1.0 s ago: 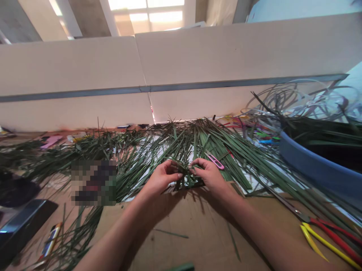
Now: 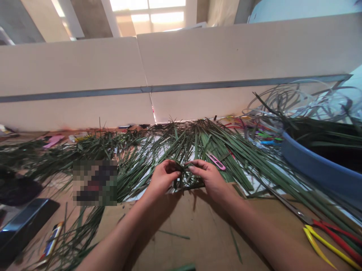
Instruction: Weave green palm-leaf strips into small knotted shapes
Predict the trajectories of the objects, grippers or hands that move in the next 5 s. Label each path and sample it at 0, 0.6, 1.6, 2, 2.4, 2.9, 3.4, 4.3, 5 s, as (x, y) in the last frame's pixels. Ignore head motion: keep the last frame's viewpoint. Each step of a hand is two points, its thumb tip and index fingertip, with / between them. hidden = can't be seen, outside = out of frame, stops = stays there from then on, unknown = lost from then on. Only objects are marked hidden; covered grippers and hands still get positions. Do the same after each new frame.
small woven green palm-leaf piece: (183, 169) (185, 169) (185, 171) (185, 171) (184, 171) (184, 171) (186, 169) (185, 166) (170, 166)
right hand: (188, 169)/(186, 166) (190, 166)/(190, 166) (190, 167)/(191, 166) (189, 168)/(189, 167) (187, 169)/(188, 166) (188, 169)/(190, 170) (191, 165)/(193, 164) (191, 165)/(193, 165) (208, 159)/(206, 154)

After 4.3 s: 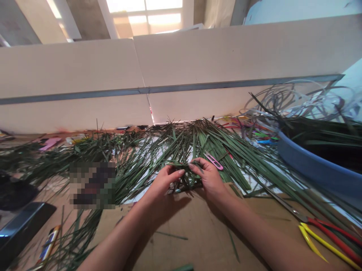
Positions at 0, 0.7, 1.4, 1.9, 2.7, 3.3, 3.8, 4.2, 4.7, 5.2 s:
small woven green palm-leaf piece: (183, 167) (168, 167) (159, 164) (160, 163) (160, 164) (161, 166) (163, 166) stops
left hand: (187, 171)/(186, 169) (175, 167)/(174, 167) (166, 165)/(166, 168) (164, 164)/(166, 163) (164, 165)/(166, 164) (165, 168)/(167, 167) (166, 168)/(169, 168) stops
right hand: (188, 165)/(191, 165) (206, 159)/(204, 154) (215, 164)/(213, 161) (218, 158)/(217, 161) (213, 164)/(211, 165) (198, 169)/(192, 165) (192, 168)/(189, 175) (189, 177)/(194, 184) (187, 180)/(195, 187) (187, 180)/(194, 187)

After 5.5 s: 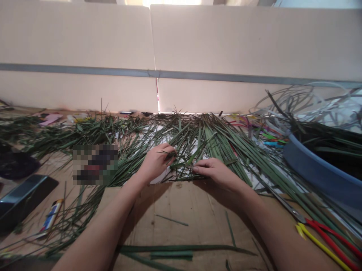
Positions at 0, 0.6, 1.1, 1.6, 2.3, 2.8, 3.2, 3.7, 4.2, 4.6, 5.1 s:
small woven green palm-leaf piece: (170, 155) (170, 154) (184, 161) (187, 157) (188, 158) (182, 157) (183, 159) (185, 157) (186, 151) (186, 152) (183, 154)
left hand: (174, 156)/(175, 157) (175, 156)/(177, 155) (186, 163)/(187, 163) (187, 157)/(186, 156) (189, 159)/(185, 162) (184, 151)/(176, 151) (186, 151)/(175, 152) (182, 149)/(181, 151) (183, 154)/(183, 150) (184, 154)/(182, 152) (184, 157)/(181, 154)
right hand: (192, 171)/(197, 178) (204, 157)/(204, 157) (192, 164)/(190, 163) (195, 160)/(195, 162) (195, 159)/(194, 161) (193, 162)/(192, 157) (188, 165)/(187, 163) (193, 159)/(194, 162) (195, 159)/(194, 161) (193, 161)/(193, 164) (191, 163)/(192, 166)

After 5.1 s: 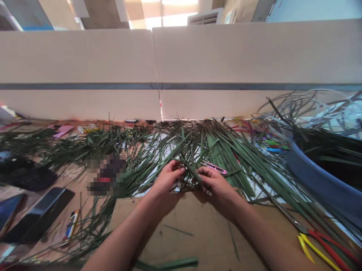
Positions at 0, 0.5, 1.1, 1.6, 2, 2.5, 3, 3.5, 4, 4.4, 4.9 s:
left hand: (188, 170)/(185, 166) (188, 166)/(188, 163) (189, 168)/(190, 166) (190, 171)/(191, 168) (192, 173)/(187, 174) (186, 165)/(186, 161) (189, 172)/(188, 163) (187, 175)/(184, 168) (183, 174)/(182, 170) (184, 173)/(183, 170) (181, 172)/(184, 171)
right hand: (195, 175)/(196, 177) (192, 179)/(194, 181) (200, 165)/(198, 160) (188, 156)/(189, 159) (191, 156)/(192, 157) (186, 164)/(185, 162) (185, 167)/(184, 165) (186, 166)/(187, 166) (183, 168)/(188, 166) (183, 169)/(187, 170) (188, 169)/(190, 172)

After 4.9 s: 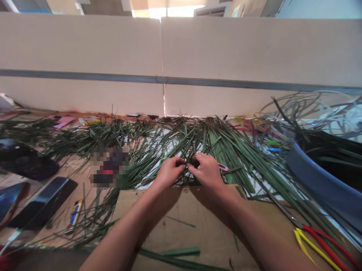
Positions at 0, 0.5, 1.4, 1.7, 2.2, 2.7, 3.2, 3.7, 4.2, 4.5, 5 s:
left hand: (184, 167)/(188, 166) (183, 166)/(185, 168) (190, 163)/(185, 168) (190, 162)/(184, 168) (188, 160)/(183, 166) (186, 158)/(184, 156) (186, 158)/(181, 159) (186, 159)/(185, 159) (187, 163)/(188, 162) (188, 162)/(186, 159) (184, 159)/(182, 157)

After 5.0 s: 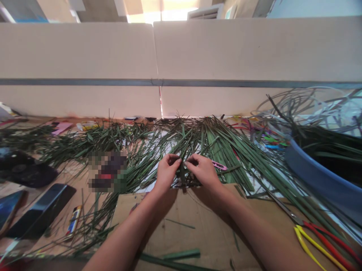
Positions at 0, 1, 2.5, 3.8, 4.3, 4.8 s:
small woven green palm-leaf piece: (183, 163) (183, 163) (185, 163) hidden (158, 130) (183, 139)
right hand: (186, 163)/(186, 165) (186, 163)/(185, 163) (188, 164)/(189, 165) (190, 158)/(189, 159) (111, 265)/(112, 236) outside

